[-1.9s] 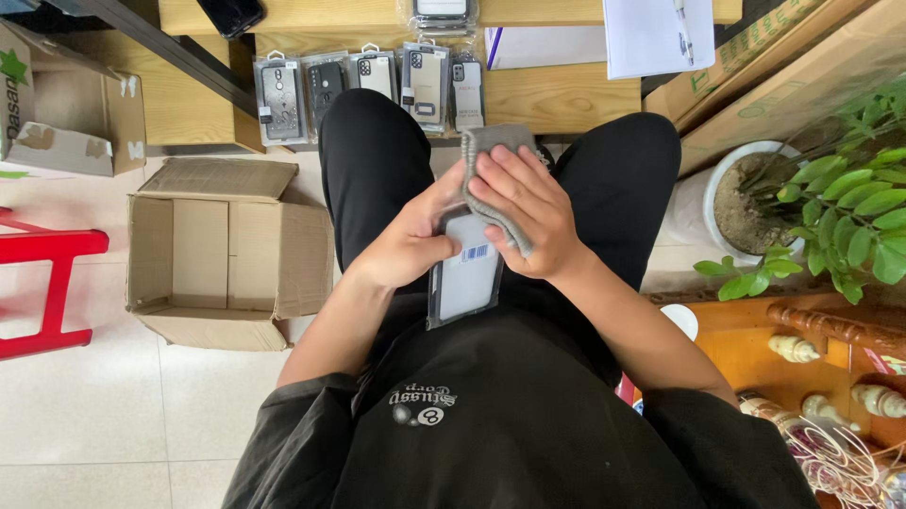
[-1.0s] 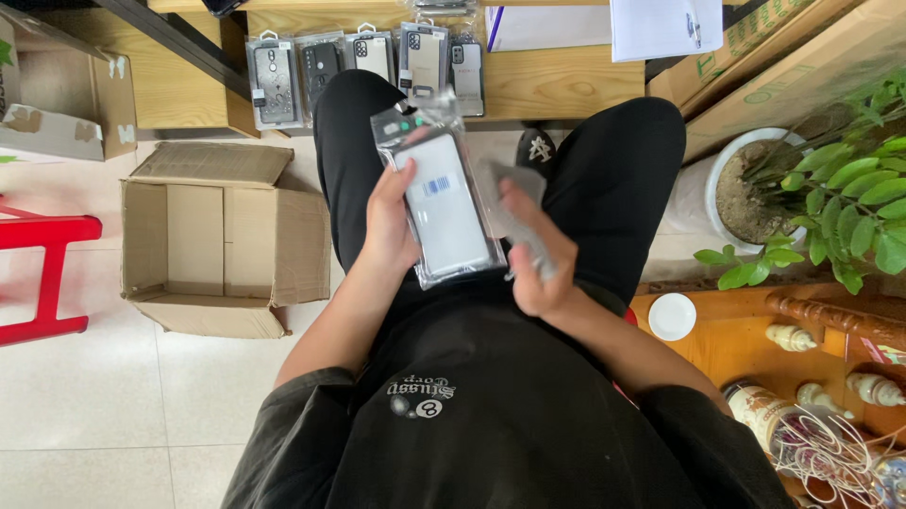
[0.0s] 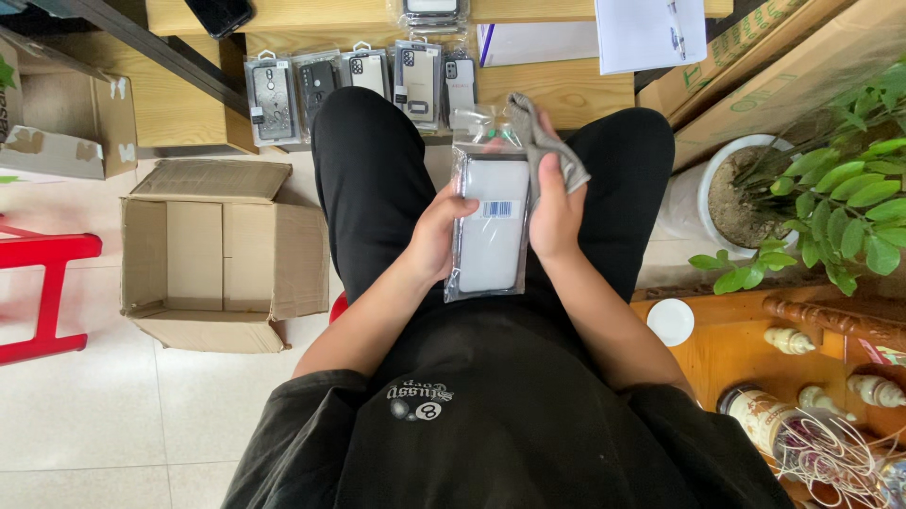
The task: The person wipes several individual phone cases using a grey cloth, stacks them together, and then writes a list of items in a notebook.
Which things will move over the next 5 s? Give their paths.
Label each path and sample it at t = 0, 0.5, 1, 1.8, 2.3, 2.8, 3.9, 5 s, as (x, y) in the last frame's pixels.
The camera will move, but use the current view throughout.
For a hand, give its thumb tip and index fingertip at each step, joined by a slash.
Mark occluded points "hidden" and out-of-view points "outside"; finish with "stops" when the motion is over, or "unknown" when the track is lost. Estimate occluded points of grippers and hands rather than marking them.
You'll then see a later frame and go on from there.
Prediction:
grey cloth: (549, 148) (467, 207) (510, 144) (514, 152) (540, 176) (501, 196) (539, 158) (500, 186)
black phone case in plastic sleeve with barcode: (490, 215) (471, 136) (489, 201) (478, 221) (439, 124) (429, 131) (383, 110) (397, 6)
left hand: (483, 209)/(495, 188) (422, 119)/(455, 71) (484, 188)/(503, 156) (484, 215)/(482, 148) (421, 130)/(393, 95) (455, 145)/(447, 124) (404, 138)/(383, 95) (379, 2)/(378, 19)
right hand: (543, 162)/(538, 125) (441, 275)/(431, 214) (474, 187)/(481, 119) (515, 174)/(504, 134) (563, 155)/(557, 153) (520, 160)/(502, 167) (558, 130)/(569, 144) (512, 167)/(505, 181)

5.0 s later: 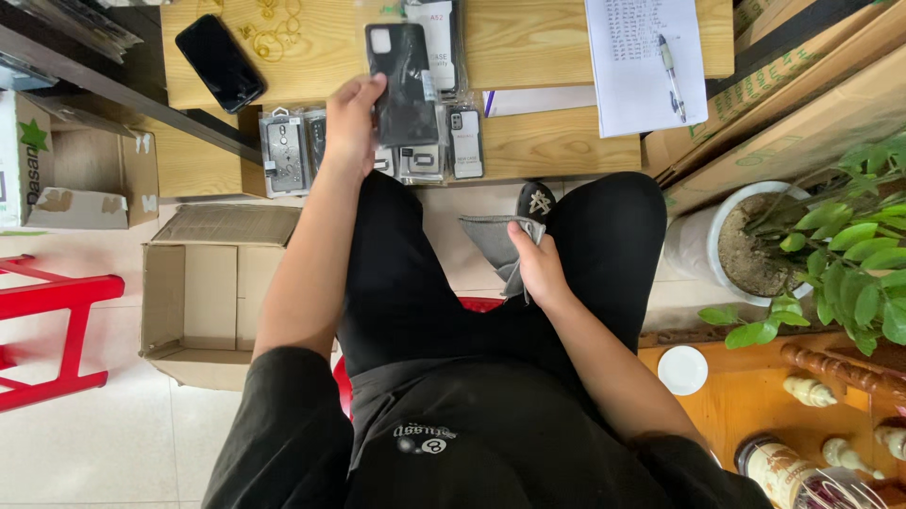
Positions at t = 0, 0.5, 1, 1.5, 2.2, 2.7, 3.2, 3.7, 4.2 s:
grey cloth: (503, 247) (499, 247) (541, 210) (497, 203) (489, 221) (500, 233) (566, 168) (550, 177) (548, 183)
black phone case in plastic sleeve with barcode: (401, 82) (432, 40) (431, 49) stops
left hand: (383, 82)/(381, 98) (411, 9)/outside (473, 128)/(471, 104) (484, 208)/(481, 192) (470, 228)/(451, 224) (498, 205)/(476, 209) (474, 169)/(467, 159) (441, 152)/(447, 156) (474, 157)/(448, 187)
right hand: (514, 230)/(507, 241) (510, 235)/(514, 256) (570, 202)/(552, 194) (536, 206)/(555, 148) (539, 221)/(538, 216) (525, 213)/(508, 213) (608, 155)/(580, 158) (592, 157)/(563, 165) (600, 164)/(570, 168)

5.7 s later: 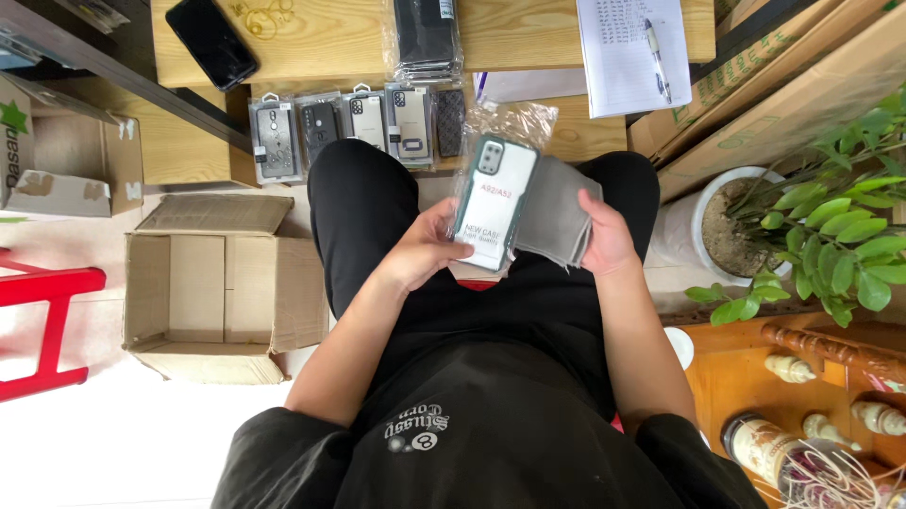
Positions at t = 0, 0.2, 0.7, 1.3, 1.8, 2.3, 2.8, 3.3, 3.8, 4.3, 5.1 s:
grey cloth: (558, 212) (571, 193) (496, 196) (466, 275) (487, 190) (457, 259) (503, 261) (512, 265) (485, 274) (529, 222) (538, 211)
green-rimmed clear phone case in plastic sleeve: (494, 198) (486, 201) (484, 235) (426, 169) (469, 239) (448, 190) (410, 174) (417, 201) (390, 194) (421, 204) (482, 258)
left hand: (481, 259)/(481, 215) (477, 258)/(476, 216) (479, 272)/(496, 207) (406, 201)/(407, 148) (452, 235)/(465, 194) (415, 207)/(425, 161) (370, 192)/(370, 156) (479, 231)/(469, 209) (456, 209)/(444, 192) (460, 249)/(451, 206) (475, 314)/(495, 266)
right hand: (584, 196)/(559, 191) (611, 197)/(587, 178) (469, 266)/(467, 199) (476, 326)/(446, 279) (452, 259)/(448, 192) (442, 321)/(422, 274) (543, 249)/(509, 226) (519, 257)/(501, 222) (490, 276)/(469, 254) (556, 240)/(522, 215) (536, 237)/(521, 184)

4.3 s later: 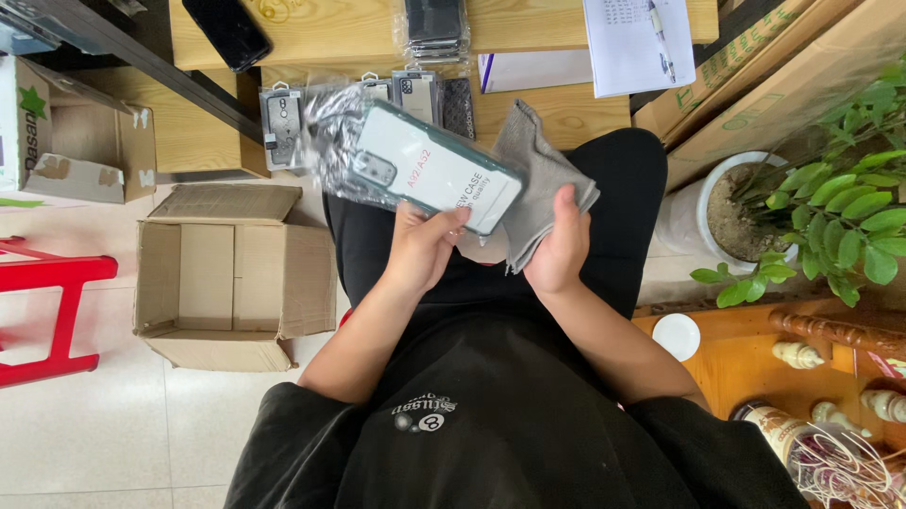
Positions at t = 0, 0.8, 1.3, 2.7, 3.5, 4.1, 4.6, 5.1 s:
grey cloth: (538, 184) (547, 173) (466, 234) (463, 214) (543, 155) (467, 202) (528, 163) (501, 181)
green-rimmed clear phone case in plastic sleeve: (432, 167) (491, 227) (459, 149) (459, 133) (477, 207) (472, 165) (481, 234) (472, 234)
left hand: (470, 213)/(461, 170) (485, 283)/(503, 236) (440, 183)/(474, 151) (423, 170)/(469, 149) (469, 219)/(475, 147) (425, 185)/(456, 140) (496, 275)/(493, 181) (484, 256)/(466, 158)
right hand: (565, 199)/(531, 178) (545, 197)/(529, 148) (447, 299)/(427, 256) (439, 277)/(431, 222) (539, 169)/(530, 119) (463, 244)/(453, 188) (537, 168)/(517, 120) (494, 243)/(478, 180)

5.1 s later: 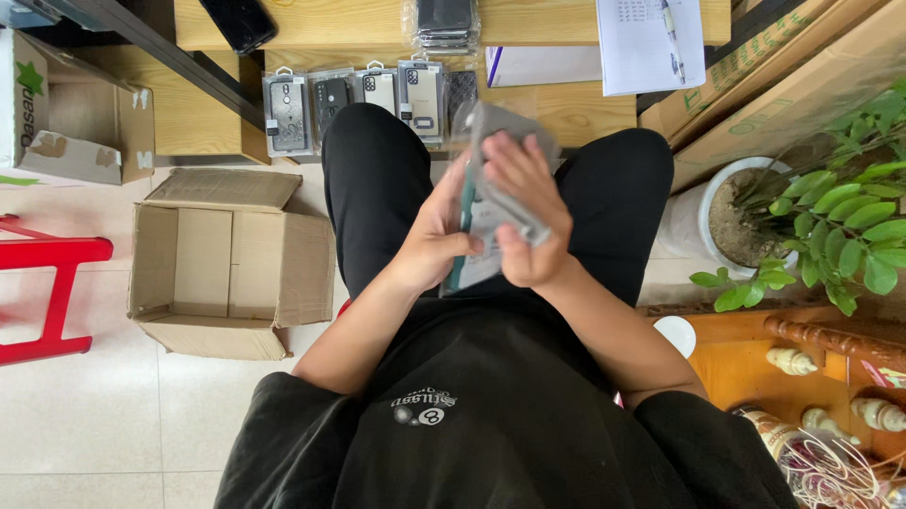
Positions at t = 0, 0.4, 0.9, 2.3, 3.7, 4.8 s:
grey cloth: (510, 173) (491, 187) (519, 190) (525, 185) (513, 178) (548, 166)
green-rimmed clear phone case in plastic sleeve: (476, 226) (476, 222) (477, 215) (468, 252) (471, 263) (466, 247)
left hand: (487, 249)/(473, 149) (483, 230)/(497, 208) (475, 233)/(503, 190) (478, 244)/(486, 156) (480, 257)/(487, 163) (474, 235)/(475, 148)
right hand: (500, 235)/(487, 171) (461, 260)/(441, 204) (523, 185)/(503, 146) (527, 209)/(517, 162) (514, 205)/(511, 156) (545, 191)/(537, 138)

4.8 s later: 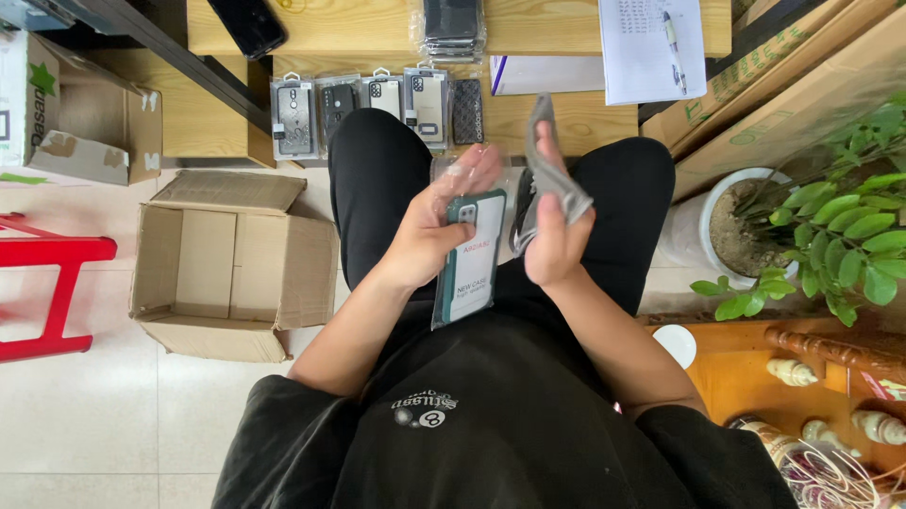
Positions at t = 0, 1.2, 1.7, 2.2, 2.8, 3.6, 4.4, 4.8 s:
grey cloth: (552, 173) (495, 176) (505, 211) (539, 175) (499, 194) (460, 229) (543, 163) (448, 228)
green-rimmed clear phone case in plastic sleeve: (470, 252) (463, 264) (444, 200) (482, 238) (486, 251) (454, 148) (454, 185) (421, 131)
left hand: (478, 239)/(480, 154) (483, 246)/(481, 168) (413, 156)/(420, 124) (480, 203)/(495, 175) (484, 250)/(497, 183) (410, 157)/(465, 132) (424, 161)/(468, 147) (391, 113)/(428, 103)
right hand: (549, 197)/(542, 146) (488, 214)/(484, 167) (500, 248)/(489, 205) (554, 166)/(520, 160) (491, 217)/(485, 168) (435, 295)/(421, 240) (578, 172)/(555, 155) (447, 275)/(428, 232)

